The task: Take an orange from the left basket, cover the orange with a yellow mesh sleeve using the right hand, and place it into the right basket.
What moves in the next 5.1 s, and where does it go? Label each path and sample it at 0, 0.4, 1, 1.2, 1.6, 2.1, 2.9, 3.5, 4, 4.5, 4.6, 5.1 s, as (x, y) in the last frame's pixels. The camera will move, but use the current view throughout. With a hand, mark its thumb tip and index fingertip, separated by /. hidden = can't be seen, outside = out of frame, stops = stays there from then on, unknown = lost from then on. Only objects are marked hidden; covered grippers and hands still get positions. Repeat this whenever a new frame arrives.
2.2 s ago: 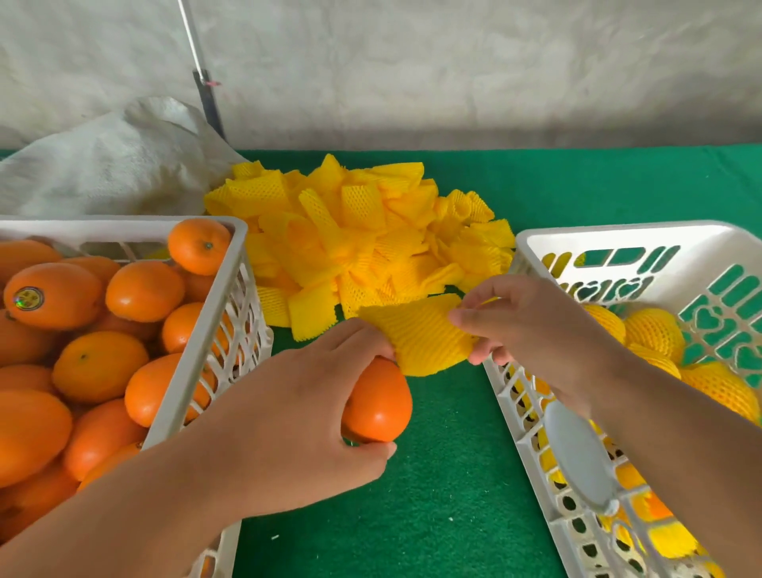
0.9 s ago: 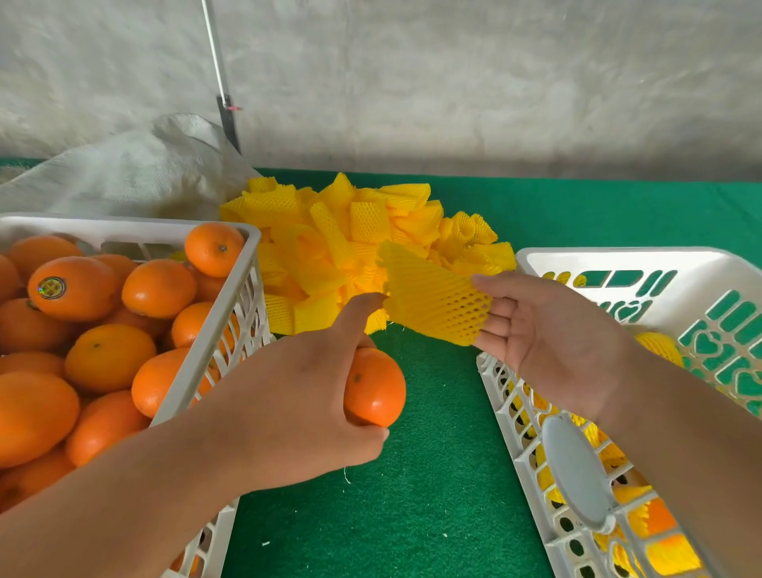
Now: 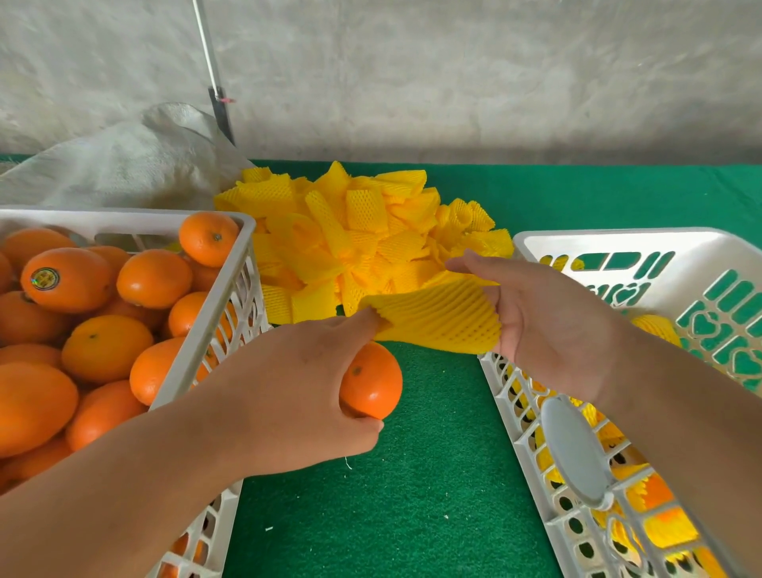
orange: (368, 380) (371, 386) (367, 360) (336, 296) (348, 323) (354, 327) (382, 318) (375, 324) (361, 319) (386, 323) (389, 313) (385, 300)
yellow mesh sleeve: (436, 317) (418, 326) (445, 313) (439, 323) (428, 325) (419, 344) (431, 340) (432, 344) (409, 317) (421, 322) (424, 315) (411, 313)
left hand: (391, 436)/(398, 335) (388, 434)/(393, 340) (393, 411)/(395, 281) (383, 317)/(335, 262) (395, 351)/(352, 298) (378, 365)/(369, 300) (394, 350)/(379, 286) (399, 359)/(370, 301) (407, 351)/(369, 283) (385, 349)/(393, 318) (369, 338)/(390, 314) (392, 305)/(370, 269)
right hand: (466, 261)/(434, 262) (466, 258)/(410, 257) (478, 236)/(428, 230) (470, 241)/(425, 228) (464, 242)/(411, 231) (446, 272)/(400, 252) (448, 280)/(397, 252) (434, 302)/(396, 257) (445, 299)/(419, 261) (442, 306)/(419, 264) (441, 302)/(423, 260) (430, 303)/(414, 258)

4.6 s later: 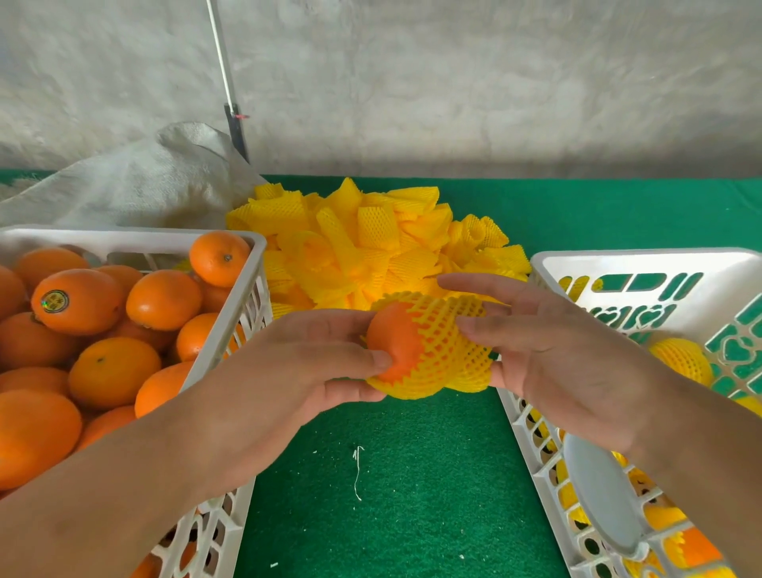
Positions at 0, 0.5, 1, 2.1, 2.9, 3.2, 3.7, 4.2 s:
orange: (404, 342) (400, 329) (403, 346) (434, 370) (394, 369) (403, 387) (410, 430) (377, 375)
yellow mesh sleeve: (441, 344) (428, 344) (425, 368) (438, 387) (404, 365) (405, 390) (411, 438) (378, 372)
left hand: (382, 370)/(404, 341) (409, 339)/(384, 296) (411, 368)/(390, 296) (406, 355)/(408, 337) (448, 405)/(405, 333) (449, 441)/(415, 345) (431, 450)/(416, 415) (399, 360)/(407, 346)
right hand: (459, 330)/(439, 285) (448, 333)/(430, 283) (440, 367)/(418, 293) (430, 344)/(412, 311) (426, 315)/(404, 326) (424, 351)/(398, 327) (422, 356)/(411, 357) (427, 357)/(430, 364)

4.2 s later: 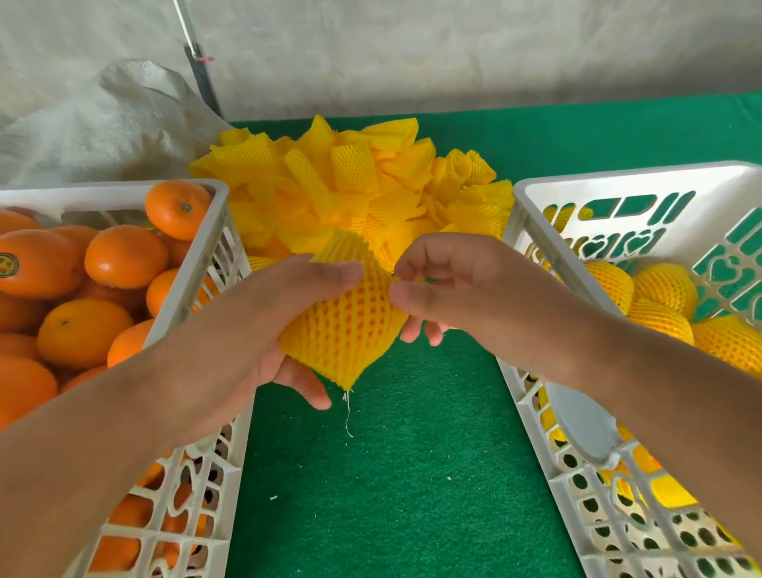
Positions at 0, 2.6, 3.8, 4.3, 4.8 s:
orange: (343, 315) (726, 523) hidden hidden hidden
yellow mesh sleeve: (344, 312) (726, 523) hidden hidden hidden
orange: (180, 209) (180, 209) (180, 209) (169, 206) (156, 172)
left hand: (361, 297)/(376, 285) (300, 427)/(306, 394) (327, 381)/(319, 376) unknown
right hand: (395, 293)/(400, 301) outside/(738, 501) (234, 283)/(247, 260) (166, 232)/(144, 172) (123, 163)/(169, 136)

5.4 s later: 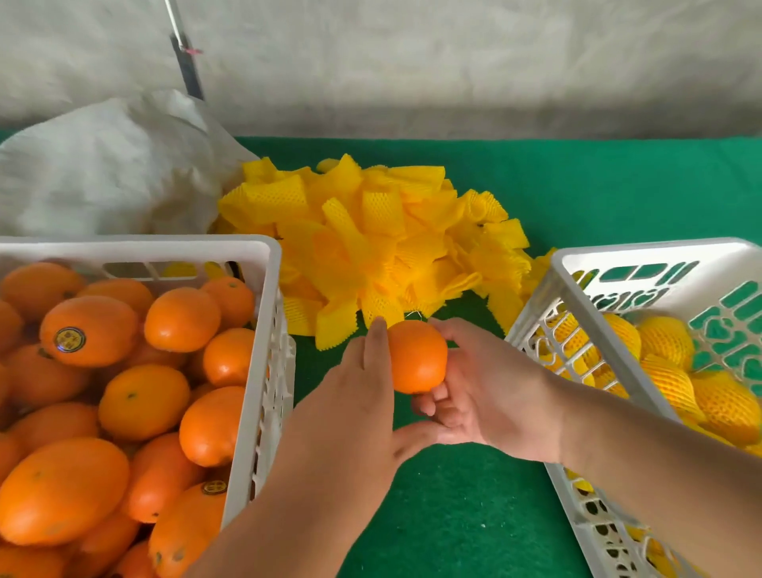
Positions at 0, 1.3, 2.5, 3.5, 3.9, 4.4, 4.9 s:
orange: (414, 356) (373, 384) (400, 403) (430, 410) (440, 432) (459, 443) (446, 414)
yellow mesh sleeve: (336, 322) (330, 322) (447, 345) (482, 365) (490, 403) (495, 411) (500, 407)
left hand: (454, 430)/(382, 309) (417, 388)/(368, 329) (443, 428)/(412, 350) (472, 447)/(442, 344) (486, 492)/(448, 369) (471, 423)/(484, 378) (454, 396)/(458, 351)
right hand: (428, 321)/(419, 391) (334, 326)/(327, 303) (461, 302)/(467, 323) (479, 367)/(446, 343) (495, 411)/(450, 376) (516, 411)/(446, 385) (513, 419)/(446, 374)

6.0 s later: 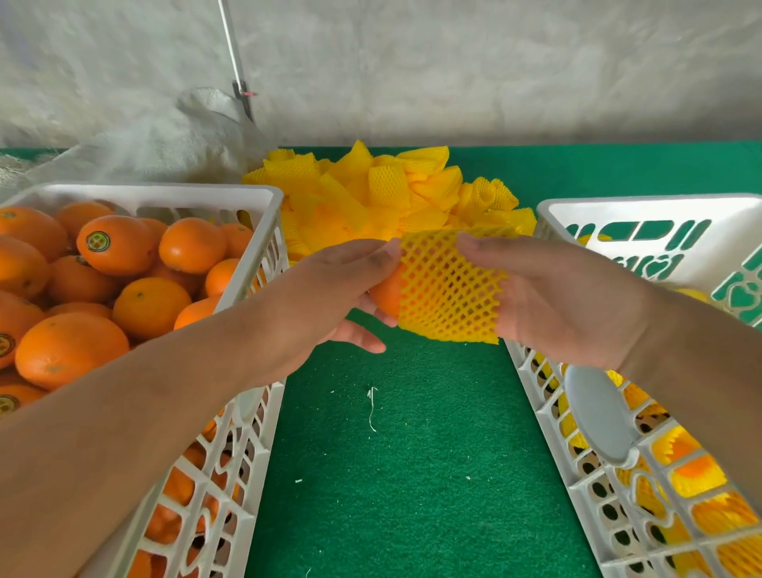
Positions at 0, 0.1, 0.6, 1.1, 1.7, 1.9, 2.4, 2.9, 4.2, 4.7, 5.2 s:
orange: (401, 287) (407, 286) (418, 281) (422, 288) (421, 299) (412, 292) (394, 309) (402, 288) (399, 292) (399, 281) (398, 300)
yellow mesh sleeve: (450, 287) (454, 282) (458, 281) (444, 287) (445, 294) (438, 286) (417, 298) (428, 274) (409, 289) (416, 279) (415, 300)
left hand: (394, 251)/(415, 265) (399, 255)/(413, 262) (442, 289)/(413, 254) (425, 266)/(393, 276) (408, 275)/(388, 296) (399, 263)/(382, 283) (393, 263)/(369, 287) (374, 245)/(362, 272) (369, 237)/(367, 234) (428, 340)/(423, 230) (421, 352)/(424, 248)
right hand: (459, 250)/(405, 245) (463, 241)/(408, 237) (458, 246)/(408, 236) (452, 238)/(408, 256) (454, 228)/(423, 236) (456, 252)/(410, 261) (413, 317)/(446, 327) (475, 236)/(448, 237) (437, 317)/(416, 278) (436, 294)/(418, 264) (441, 251)/(432, 225)

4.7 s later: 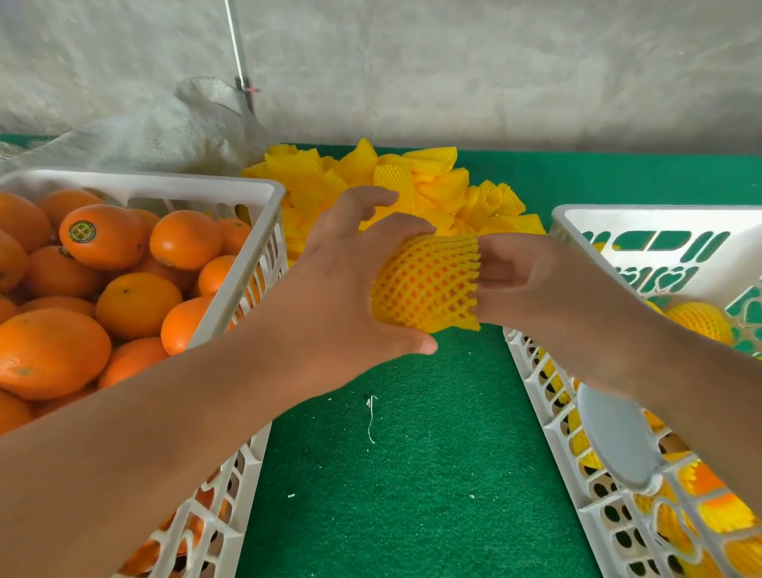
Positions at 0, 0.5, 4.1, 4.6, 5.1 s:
orange: (410, 285) (409, 306) hidden hidden hidden
yellow mesh sleeve: (429, 284) (427, 306) hidden hidden hidden
orange: (186, 240) (186, 240) (178, 238) (239, 150) (386, 285)
left hand: (440, 351)/(438, 231) (432, 363)/(439, 251) unknown
right hand: (449, 300)/(430, 268) (460, 255)/(447, 225) (167, 266)/(159, 220) (201, 166)/(227, 116) (376, 273)/(374, 278)

